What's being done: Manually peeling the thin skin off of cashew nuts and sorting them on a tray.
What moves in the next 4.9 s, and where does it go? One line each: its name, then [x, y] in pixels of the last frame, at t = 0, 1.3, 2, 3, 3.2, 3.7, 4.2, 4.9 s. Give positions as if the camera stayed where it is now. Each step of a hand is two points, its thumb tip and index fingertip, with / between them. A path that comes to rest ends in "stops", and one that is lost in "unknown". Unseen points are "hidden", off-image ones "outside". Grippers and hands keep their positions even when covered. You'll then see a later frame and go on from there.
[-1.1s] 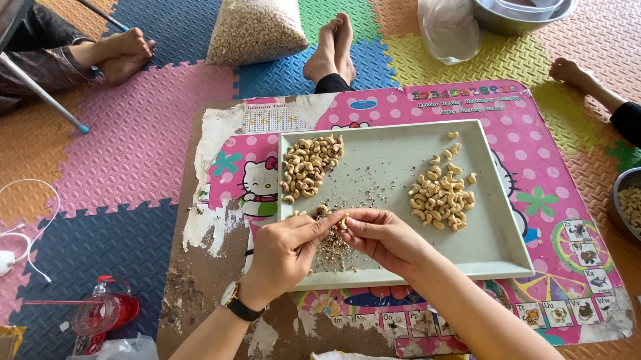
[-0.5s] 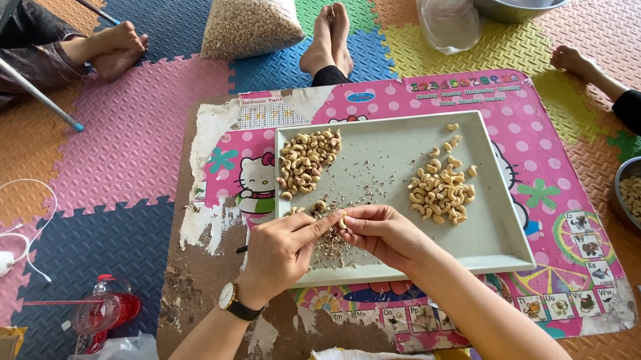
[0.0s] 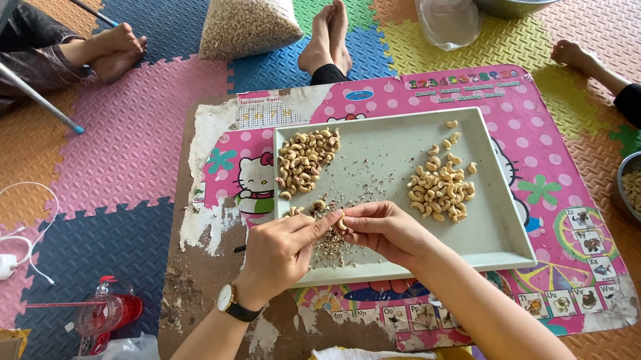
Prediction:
left hand: [309, 235]/[340, 211] [322, 229]/[332, 198] [315, 233]/[340, 206] [309, 230]/[331, 201] [312, 232]/[331, 203] [315, 224]/[320, 199] [319, 226]/[327, 198] [315, 237]/[336, 207]
right hand: [351, 222]/[341, 217] [353, 218]/[340, 214] [353, 220]/[340, 216] [348, 226]/[342, 208] [348, 226]/[343, 209] [343, 233]/[338, 210] stops

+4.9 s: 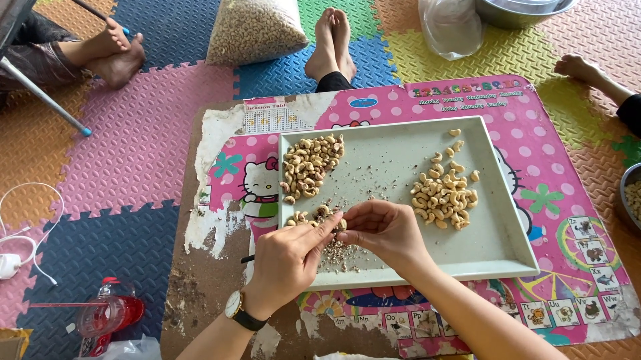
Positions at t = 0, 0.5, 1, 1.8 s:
small black-handled peeling knife: [247, 259] [247, 259] [247, 259] [217, 255]
left hand: [318, 240]/[339, 210] [315, 240]/[342, 214] [316, 240]/[341, 213] [293, 213]/[292, 210]
right hand: [344, 239]/[345, 221] [343, 241]/[344, 222] [343, 241]/[344, 221] [393, 197]/[394, 191]

